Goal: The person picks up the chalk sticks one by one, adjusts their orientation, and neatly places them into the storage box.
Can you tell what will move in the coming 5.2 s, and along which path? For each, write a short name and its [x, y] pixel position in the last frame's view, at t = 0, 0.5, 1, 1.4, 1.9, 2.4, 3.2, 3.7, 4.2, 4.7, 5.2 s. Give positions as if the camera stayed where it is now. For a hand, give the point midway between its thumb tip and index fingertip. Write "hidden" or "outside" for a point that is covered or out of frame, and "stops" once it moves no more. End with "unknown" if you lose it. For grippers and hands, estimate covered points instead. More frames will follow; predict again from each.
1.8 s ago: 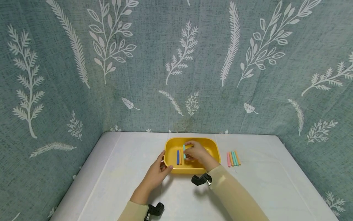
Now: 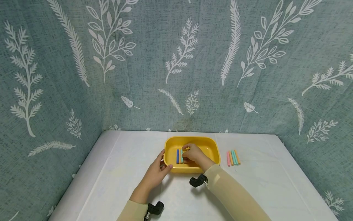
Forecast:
right hand: [177, 152] [178, 151] [182, 148] [188, 147] [199, 146] [211, 144] [226, 143] [231, 146] [233, 150] [231, 151] [230, 152]

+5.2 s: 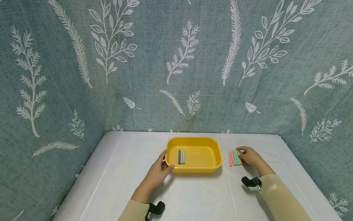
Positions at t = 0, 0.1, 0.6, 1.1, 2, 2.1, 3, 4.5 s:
orange chalk stick: [240, 157] [240, 157] [241, 158] [243, 158] [244, 157] [244, 156] [234, 149] [200, 146]
right hand: [232, 152] [232, 153] [234, 155] [237, 154] [237, 151] [237, 150] [228, 144] [195, 141]

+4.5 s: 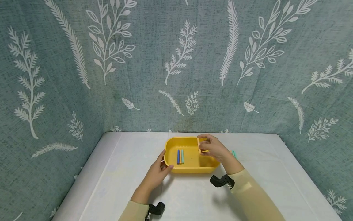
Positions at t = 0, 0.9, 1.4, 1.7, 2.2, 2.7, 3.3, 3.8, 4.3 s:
orange chalk stick: [199, 145] [187, 153] [185, 153] [185, 155] stops
right hand: [193, 141] [182, 149] [180, 151] [179, 152] [179, 152] [180, 152] [180, 155] [182, 155] [189, 151]

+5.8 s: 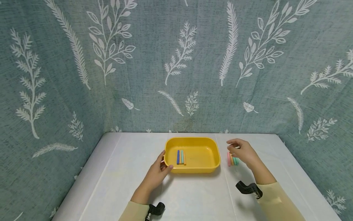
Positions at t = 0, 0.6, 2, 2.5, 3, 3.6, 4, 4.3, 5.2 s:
turquoise chalk stick: [237, 161] [237, 161] [236, 158] [237, 157] [238, 158] [239, 156] [236, 150] [232, 148] [207, 143]
right hand: [222, 144] [228, 146] [230, 153] [231, 155] [232, 155] [233, 150] [230, 145] [226, 142] [202, 138]

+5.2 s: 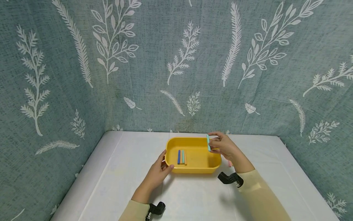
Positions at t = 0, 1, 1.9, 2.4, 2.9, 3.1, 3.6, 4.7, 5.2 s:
turquoise chalk stick: [208, 143] [190, 149] [188, 155] stops
right hand: [203, 138] [185, 146] [182, 152] [182, 153] [183, 153] [183, 153] [186, 150] [201, 147] [211, 147]

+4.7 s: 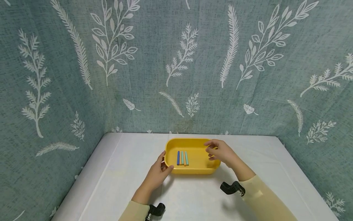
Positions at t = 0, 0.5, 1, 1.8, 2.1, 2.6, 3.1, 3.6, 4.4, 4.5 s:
right hand: [200, 148] [210, 147] [220, 147] [227, 151] [228, 152] [227, 153] [227, 155] [228, 155] [231, 152] [230, 152]

